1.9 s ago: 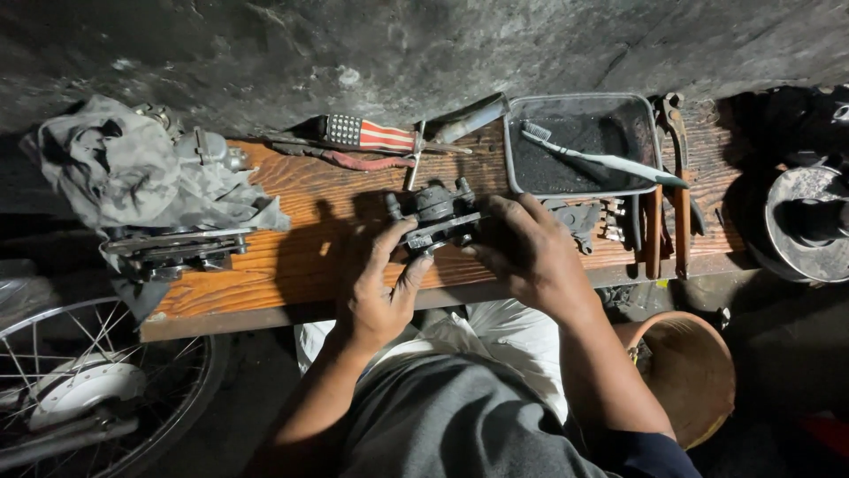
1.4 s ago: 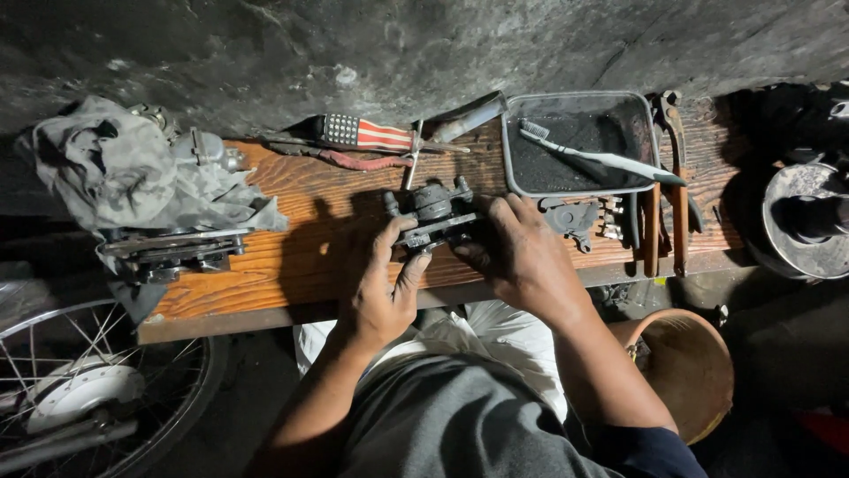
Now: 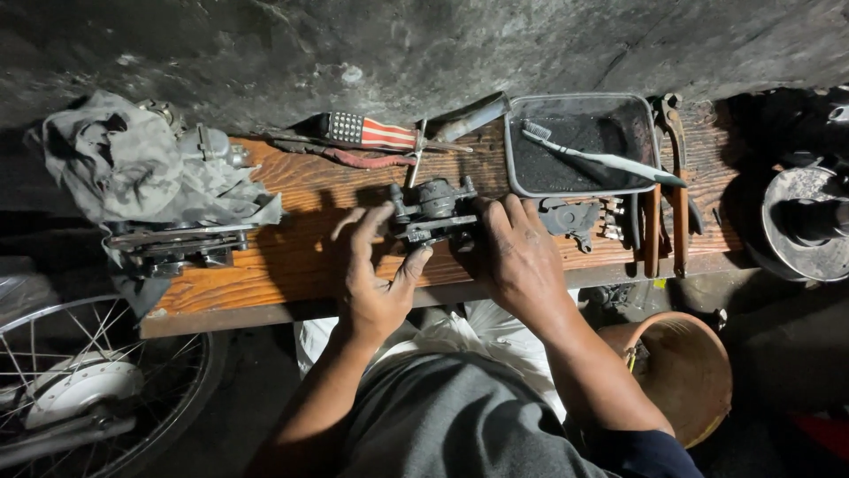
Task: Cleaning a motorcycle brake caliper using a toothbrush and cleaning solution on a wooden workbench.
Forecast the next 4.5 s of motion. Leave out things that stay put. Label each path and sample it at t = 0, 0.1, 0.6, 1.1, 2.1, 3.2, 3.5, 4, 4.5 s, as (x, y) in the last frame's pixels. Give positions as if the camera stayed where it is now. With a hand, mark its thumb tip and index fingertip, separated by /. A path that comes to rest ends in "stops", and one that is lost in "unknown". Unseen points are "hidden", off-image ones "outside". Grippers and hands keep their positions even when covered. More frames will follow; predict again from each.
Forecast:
dark curved caliper mounting bracket: (443, 226) (442, 225) (445, 228) (446, 239) (457, 279) (535, 231) (537, 222) (542, 212) (542, 212)
left hand: (431, 247)/(398, 210) (433, 252)/(413, 223) (428, 252)/(424, 231) (439, 251)/(432, 242) (431, 273)/(410, 256) (513, 250)/(496, 214) (519, 240)/(497, 204) (485, 282)/(475, 257) (385, 246)/(382, 232)
right hand: (463, 263)/(475, 210) (465, 256)/(475, 208) (461, 268)/(485, 216) (460, 264)/(490, 230) (495, 273)/(509, 249) (571, 230)/(591, 209) (569, 230)/(587, 207) (569, 229)/(600, 205) (553, 257)/(551, 248)

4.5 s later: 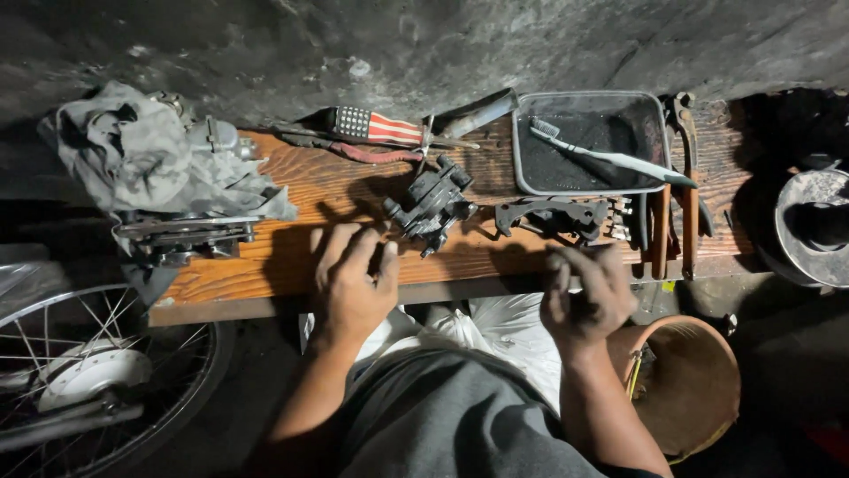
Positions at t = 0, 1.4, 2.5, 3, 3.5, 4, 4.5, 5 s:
grey metal brake caliper body: (431, 204) (431, 204) (431, 204) (431, 195) (429, 203) (459, 171) (567, 98) (571, 88)
left hand: (391, 241)/(388, 227) (522, 284)/(526, 265) (457, 229)/(391, 166) (460, 237)/(395, 165) (461, 235)/(396, 165) (479, 218)/(413, 115) (586, 146)/(569, 44) (586, 110)/(585, 46)
right hand: (560, 257)/(558, 248) (553, 273)/(550, 272) (559, 248)/(564, 248) (551, 255)/(544, 252) (546, 255)/(546, 242) (606, 296)/(610, 277) (693, 135)/(712, 117) (757, 114)/(783, 96)

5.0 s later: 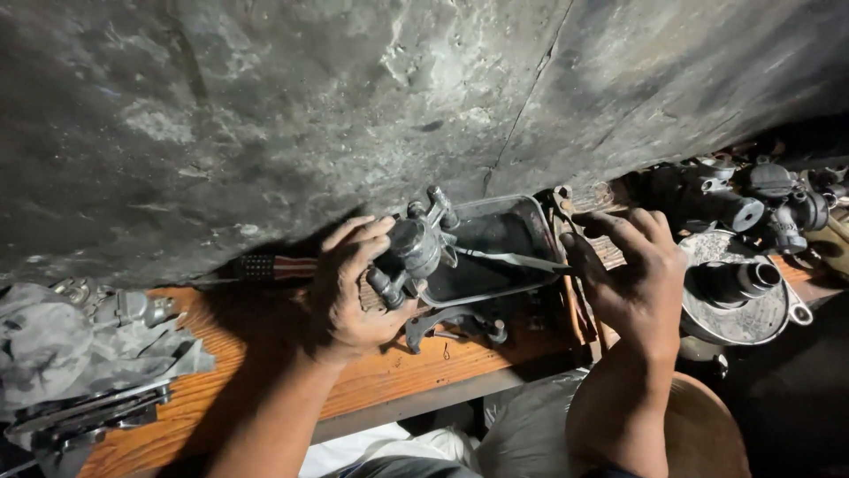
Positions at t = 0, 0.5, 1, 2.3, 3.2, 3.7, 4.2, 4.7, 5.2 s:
grey metal brake caliper body: (413, 250) (429, 256) (424, 249) (425, 240) (420, 247) (429, 239) (439, 246) stops
white and green toothbrush: (512, 259) (512, 259) (512, 259) (512, 259) (516, 259) (555, 238) (564, 246) (589, 226) (580, 244)
left hand: (421, 272)/(390, 238) (432, 290)/(402, 248) (436, 279)/(400, 240) (439, 275)/(398, 225) (425, 271)/(399, 235) (440, 275)/(404, 227) (436, 278)/(420, 233) (443, 289)/(399, 223) (445, 284)/(412, 223)
right hand: (568, 236)/(580, 221) (632, 223)/(639, 214) (626, 253)/(628, 241) (588, 309)/(600, 234) (521, 281)/(518, 259) (580, 269)/(578, 246) (572, 273)/(577, 245) (592, 239)/(595, 214) (573, 260)/(586, 231)

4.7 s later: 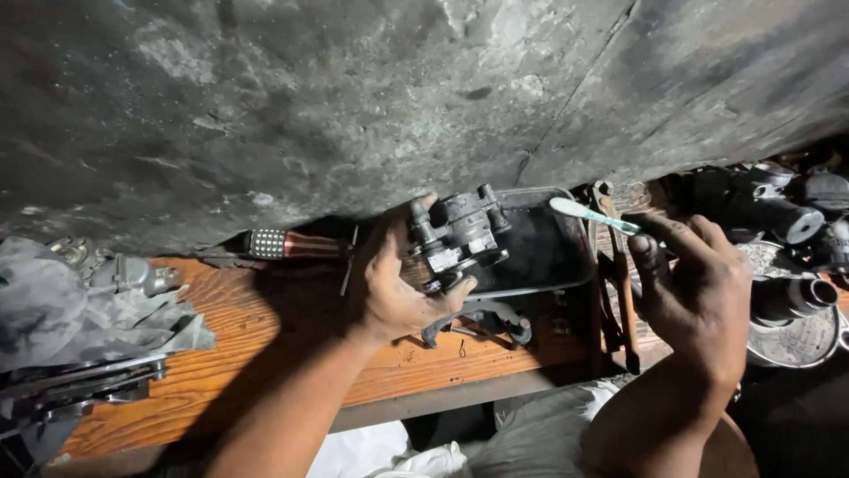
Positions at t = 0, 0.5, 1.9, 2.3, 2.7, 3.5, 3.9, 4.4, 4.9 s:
grey metal brake caliper body: (458, 236) (465, 235) (482, 239) (482, 237) (483, 249) (477, 239) (471, 237) (489, 249) (477, 239)
white and green toothbrush: (627, 227) (616, 246) (596, 249) (600, 249) (573, 258) (574, 249) (597, 239) (564, 263) (613, 248)
left hand: (468, 278)/(426, 202) (470, 273)/(441, 202) (480, 284)/(458, 216) (480, 284)/(459, 213) (481, 299)/(459, 221) (487, 295)/(444, 203) (484, 293)/(441, 202) (480, 293)/(458, 214) (476, 283)/(451, 208)
right hand: (637, 238)/(643, 211) (613, 260)/(629, 229) (578, 262)/(595, 231) (586, 261)/(604, 231) (562, 273)/(569, 237) (565, 266)/(583, 225) (583, 241)/(595, 233) (548, 276)/(567, 242) (589, 263)/(625, 227)

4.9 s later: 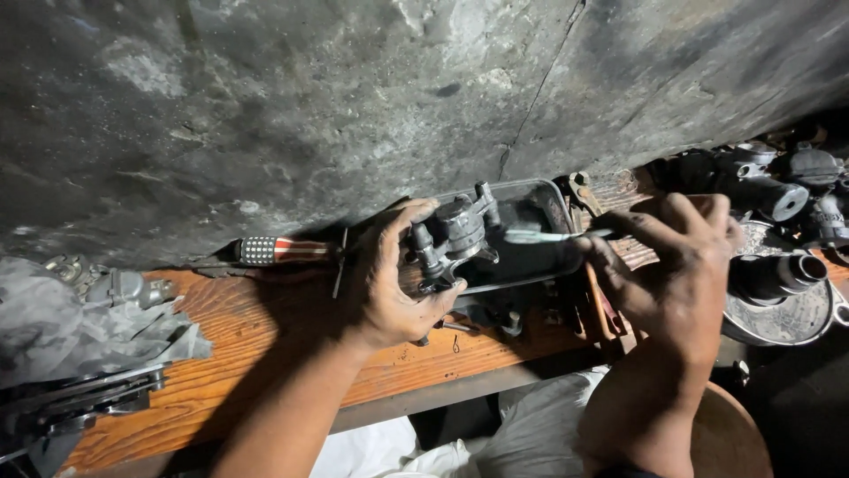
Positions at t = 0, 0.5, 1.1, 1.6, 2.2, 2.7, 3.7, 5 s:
white and green toothbrush: (590, 235) (583, 228) (549, 242) (571, 242) (514, 253) (555, 249) (558, 244) (554, 252)
left hand: (458, 278)/(425, 206) (452, 278)/(429, 208) (442, 288)/(442, 234) (446, 267)/(425, 209) (459, 278)/(431, 205) (461, 279)/(431, 208) (456, 282)/(436, 213) (455, 279)/(448, 230)
right hand: (570, 252)/(603, 214) (568, 236)/(591, 218) (537, 257)/(557, 236) (549, 258)/(573, 242) (506, 274)/(530, 250) (549, 265)/(583, 256) (551, 256)/(575, 244) (551, 259)/(574, 249)

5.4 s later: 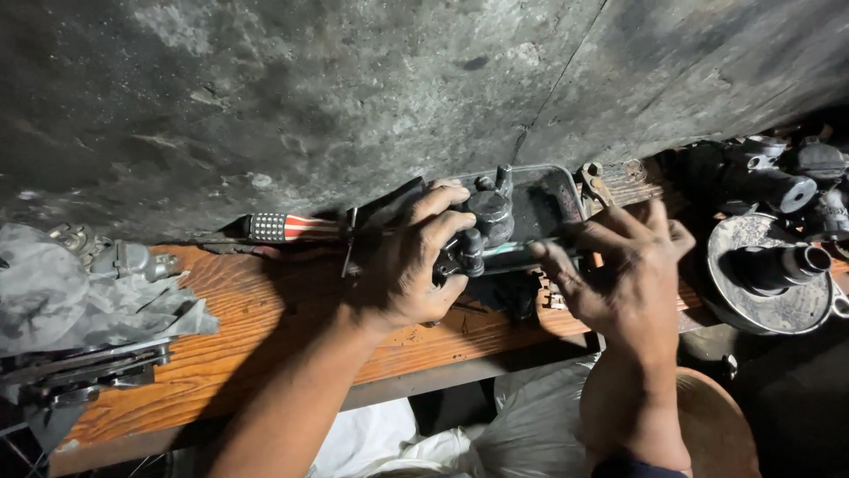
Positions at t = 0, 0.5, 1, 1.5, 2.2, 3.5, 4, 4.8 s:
grey metal brake caliper body: (484, 223) (482, 223) (477, 226) (478, 226) (475, 221) (454, 208) (481, 220) (475, 229)
white and green toothbrush: (547, 244) (578, 235) (602, 222) (589, 223) (589, 223) (602, 234) (573, 240) (576, 219)
left hand: (463, 262)/(469, 218) (464, 263)/(464, 213) (463, 264)/(457, 218) (467, 263)/(458, 215) (464, 267)/(451, 215) (466, 259)/(416, 174) (476, 271)/(456, 196) (493, 274)/(461, 205)
right hand: (533, 253)/(557, 238) (570, 246)/(600, 228) (598, 237)/(654, 207) (557, 250)/(585, 232) (579, 230)/(600, 217) (584, 252)/(600, 226) (576, 256)/(591, 225) (572, 222)/(581, 215)

